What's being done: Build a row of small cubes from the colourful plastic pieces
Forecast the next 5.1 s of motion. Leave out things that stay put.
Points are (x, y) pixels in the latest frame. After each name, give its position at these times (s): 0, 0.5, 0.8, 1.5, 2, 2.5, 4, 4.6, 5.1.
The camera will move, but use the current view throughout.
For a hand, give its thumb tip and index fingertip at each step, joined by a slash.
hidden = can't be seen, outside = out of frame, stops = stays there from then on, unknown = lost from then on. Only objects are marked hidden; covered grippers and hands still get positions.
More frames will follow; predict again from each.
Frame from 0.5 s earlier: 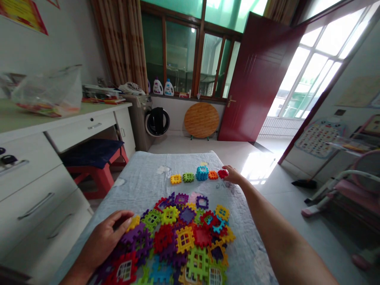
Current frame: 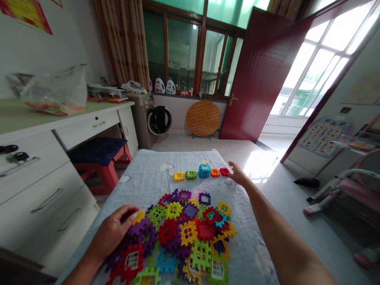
red square frame piece: (211, 215) (211, 215) (208, 206) (211, 187) (215, 192) (220, 189) (217, 193) stops
solid red square piece: (205, 230) (205, 230) (205, 230) (205, 230) (205, 230) (205, 230) (205, 228) (227, 188) (228, 192)
right hand: (228, 175)/(226, 164) (213, 217)/(210, 205) (211, 211)/(210, 205) (221, 194)/(219, 185) (223, 199)/(215, 195) (225, 191)/(221, 192) (206, 241)/(203, 221) (231, 187)/(227, 186) (230, 199)/(227, 186)

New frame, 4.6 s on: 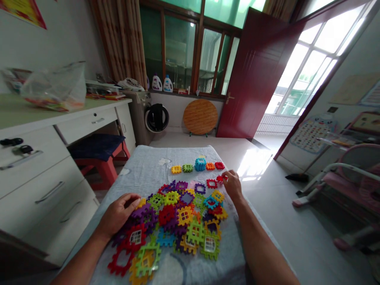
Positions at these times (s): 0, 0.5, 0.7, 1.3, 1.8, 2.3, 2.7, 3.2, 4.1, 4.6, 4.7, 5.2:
red square frame piece: (211, 184) (211, 184) (211, 184) (211, 184) (210, 184) (211, 184) (211, 181) (219, 164) (218, 165) (218, 165) (218, 165) hidden
solid red square piece: (221, 179) (222, 183) (221, 182) (218, 179) (211, 182) (211, 182) (211, 180) (219, 163) stops
right hand: (224, 178)/(221, 177) (223, 189)/(221, 178) (221, 187)/(219, 176) (218, 186)/(218, 175) (211, 188)/(211, 179) (211, 189)/(211, 178) (213, 187)/(212, 177) (220, 170)/(219, 161) (221, 171)/(217, 165) (221, 171)/(215, 161) (221, 171)/(216, 159) (216, 166)/(216, 160)

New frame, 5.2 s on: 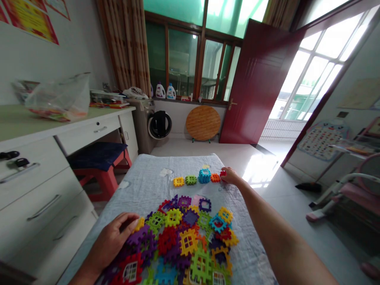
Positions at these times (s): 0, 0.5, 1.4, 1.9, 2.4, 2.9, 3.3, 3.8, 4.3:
pile of colourful plastic pieces: (173, 241) (173, 241) (173, 241) (173, 241) (174, 245) (176, 233) (175, 234) (171, 236) (170, 238)
left hand: (138, 221)/(139, 219) (139, 221)/(139, 219) (135, 220)/(137, 219) (134, 221)/(137, 220) (138, 252)/(143, 224) outside/(149, 254) outside/(141, 252) (127, 247)/(137, 229) (136, 237)/(143, 233)
right hand: (222, 177)/(221, 170) (225, 176)/(224, 167) (223, 207)/(220, 202) (216, 206)/(216, 201) outside/(216, 228) (213, 264)/(208, 229) (217, 241)/(214, 216) (199, 254)/(196, 240) (203, 230)/(201, 222)

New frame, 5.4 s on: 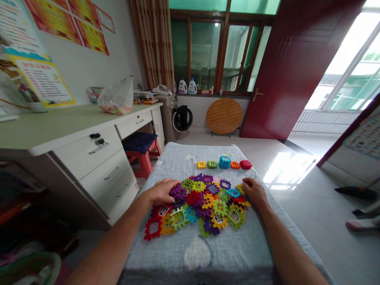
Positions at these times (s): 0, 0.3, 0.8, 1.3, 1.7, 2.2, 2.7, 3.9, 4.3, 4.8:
purple square piece: (178, 192) (178, 191) (181, 191) (181, 189) (178, 169) (178, 170) (180, 170) (191, 164) stops
left hand: (171, 200)/(181, 184) (170, 197)/(183, 186) (174, 197)/(187, 186) (178, 199)/(188, 186) (176, 177)/(181, 164) (176, 178)/(178, 169) (177, 176)/(179, 171) (188, 169)/(191, 166) (187, 169)/(190, 165) (190, 169)/(192, 158)

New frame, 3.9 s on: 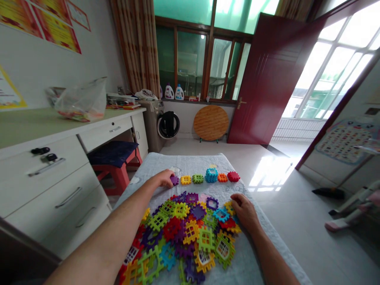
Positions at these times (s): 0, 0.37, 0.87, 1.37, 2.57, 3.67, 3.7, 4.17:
purple square frame piece: (192, 198) (192, 198) (192, 198) hidden (154, 200) stops
left hand: (170, 187)/(174, 181) (169, 187)/(173, 181) (172, 186)/(176, 173) unknown

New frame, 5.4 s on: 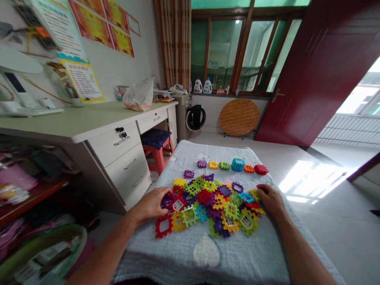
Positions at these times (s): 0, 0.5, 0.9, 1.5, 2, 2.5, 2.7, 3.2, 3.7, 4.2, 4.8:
purple square frame piece: (189, 174) (189, 174) (190, 174) (194, 168) (199, 165) (204, 162) stops
purple lattice piece: (167, 200) (186, 168) (190, 172) (193, 166) (199, 164) (204, 161) stops
left hand: (165, 209)/(173, 196) (183, 176)/(188, 168) (185, 179)/(191, 173) (190, 173)/(193, 168) unknown

